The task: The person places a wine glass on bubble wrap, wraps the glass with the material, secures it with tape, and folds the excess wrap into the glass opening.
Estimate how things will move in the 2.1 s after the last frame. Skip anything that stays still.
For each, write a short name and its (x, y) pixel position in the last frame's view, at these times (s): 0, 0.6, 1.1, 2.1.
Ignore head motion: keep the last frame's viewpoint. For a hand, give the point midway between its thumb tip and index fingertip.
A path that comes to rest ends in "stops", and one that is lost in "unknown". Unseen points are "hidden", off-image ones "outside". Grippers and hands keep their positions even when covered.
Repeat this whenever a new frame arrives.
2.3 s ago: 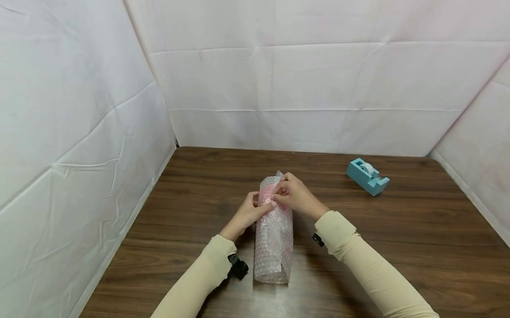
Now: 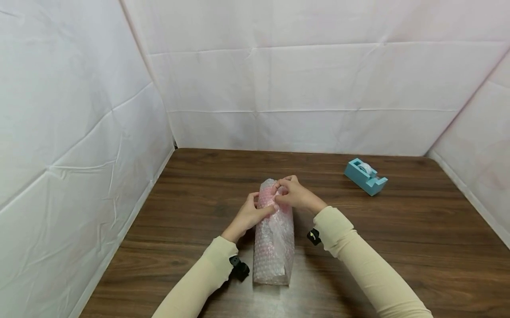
right hand: (277, 194) (280, 194) (278, 196) (282, 183)

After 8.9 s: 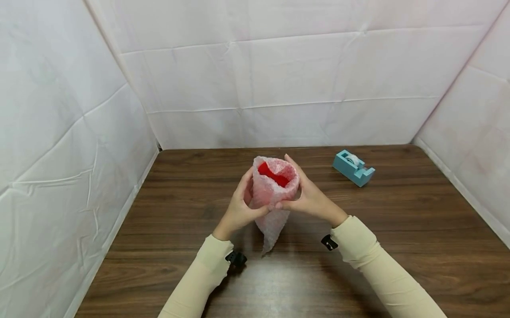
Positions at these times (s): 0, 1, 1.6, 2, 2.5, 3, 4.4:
red wine glass in bubble wrap: (273, 199) (278, 207) (278, 210) (280, 209) (282, 208) (282, 206) (278, 183)
left hand: (268, 184) (276, 197) (275, 200) (281, 203) (280, 205) (284, 207) (271, 169)
right hand: (282, 178) (279, 186) (278, 187) (280, 185) (281, 186) (282, 186) (285, 163)

